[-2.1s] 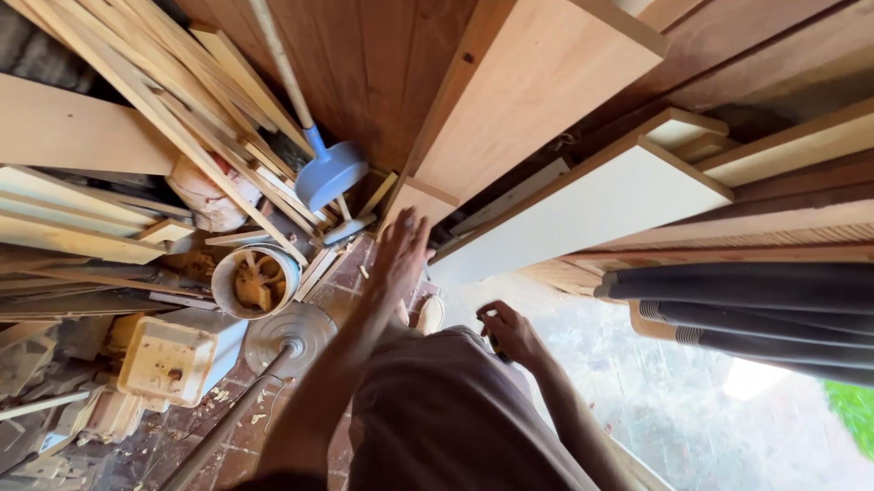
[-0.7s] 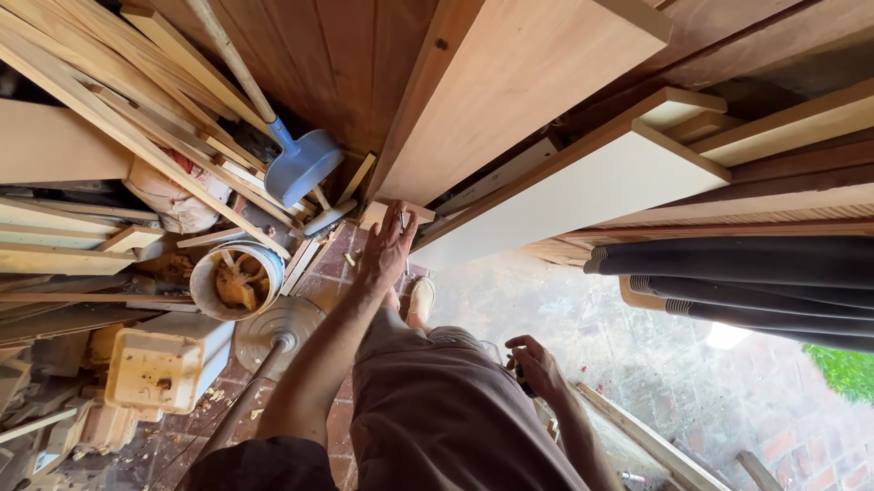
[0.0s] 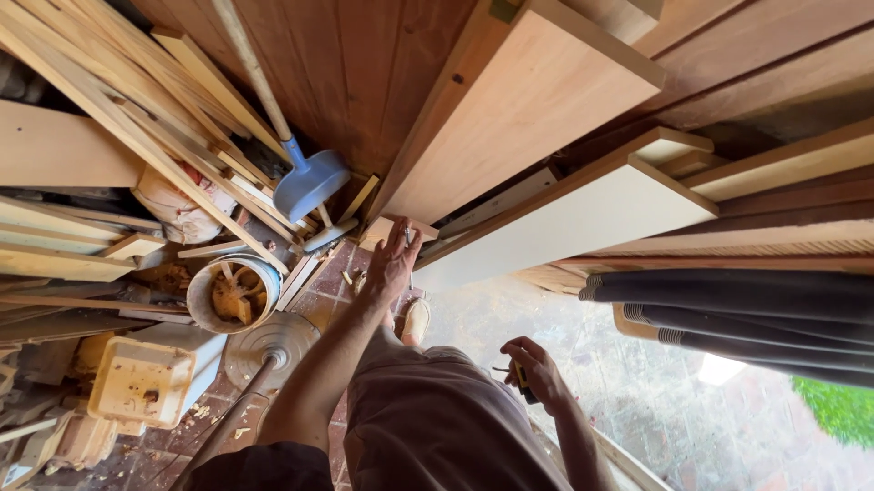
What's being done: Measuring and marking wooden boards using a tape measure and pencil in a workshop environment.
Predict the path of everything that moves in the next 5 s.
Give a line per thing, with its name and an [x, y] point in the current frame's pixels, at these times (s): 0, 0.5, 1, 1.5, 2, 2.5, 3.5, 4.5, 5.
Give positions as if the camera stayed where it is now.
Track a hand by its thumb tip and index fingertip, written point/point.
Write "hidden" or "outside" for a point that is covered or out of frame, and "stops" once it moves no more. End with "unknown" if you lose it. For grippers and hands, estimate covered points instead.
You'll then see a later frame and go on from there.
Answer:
yellow and black tape measure: [523, 381] [585, 246] [610, 206] [587, 209] [593, 207] [592, 208] [590, 214] [459, 377] outside
left hand: [395, 263]/[419, 226] [396, 262]/[414, 224] [403, 276]/[417, 228] [406, 275]/[417, 232] [403, 270]/[417, 230] [401, 267]/[417, 232] [401, 266]/[416, 234] [332, 321]/[307, 326] outside
right hand: [508, 348]/[503, 355] [590, 214]/[587, 188] [622, 157]/[632, 115] [595, 155]/[646, 73] [599, 151]/[647, 73] [591, 165]/[651, 78] [589, 177]/[648, 87] [444, 343]/[432, 349] unknown

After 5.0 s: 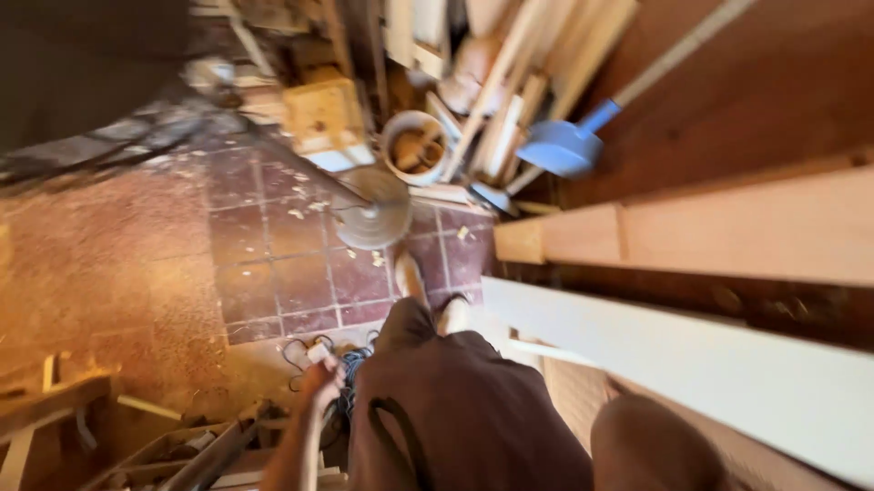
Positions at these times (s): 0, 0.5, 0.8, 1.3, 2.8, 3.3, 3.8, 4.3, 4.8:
yellow and black tape measure: [497, 374] [264, 486] [268, 363] [104, 276] outside outside outside outside outside
left hand: [339, 365]/[334, 356] [295, 376]/[298, 377] [236, 342]/[247, 335] outside outside outside outside outside outside

